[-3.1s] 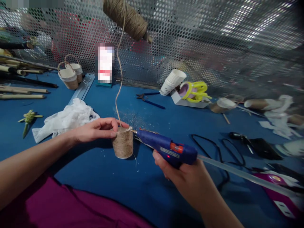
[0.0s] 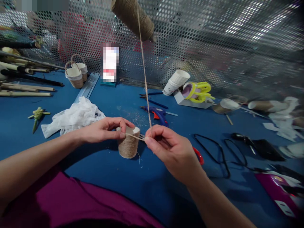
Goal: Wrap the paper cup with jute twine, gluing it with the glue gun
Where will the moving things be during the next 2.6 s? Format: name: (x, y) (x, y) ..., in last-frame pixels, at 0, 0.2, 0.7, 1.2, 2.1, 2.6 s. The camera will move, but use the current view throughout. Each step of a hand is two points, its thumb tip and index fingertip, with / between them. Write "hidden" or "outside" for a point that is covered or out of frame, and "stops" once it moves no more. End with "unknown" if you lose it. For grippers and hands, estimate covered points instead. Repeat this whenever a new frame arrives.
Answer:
jute twine strand: (147, 95) (147, 95) (145, 96) (144, 96) (140, 96) (140, 97)
right hand: (145, 138)/(148, 141) (145, 134)/(148, 136) (144, 131)/(145, 134) (141, 132)/(143, 134) (139, 134)/(140, 134) (138, 134)/(140, 135)

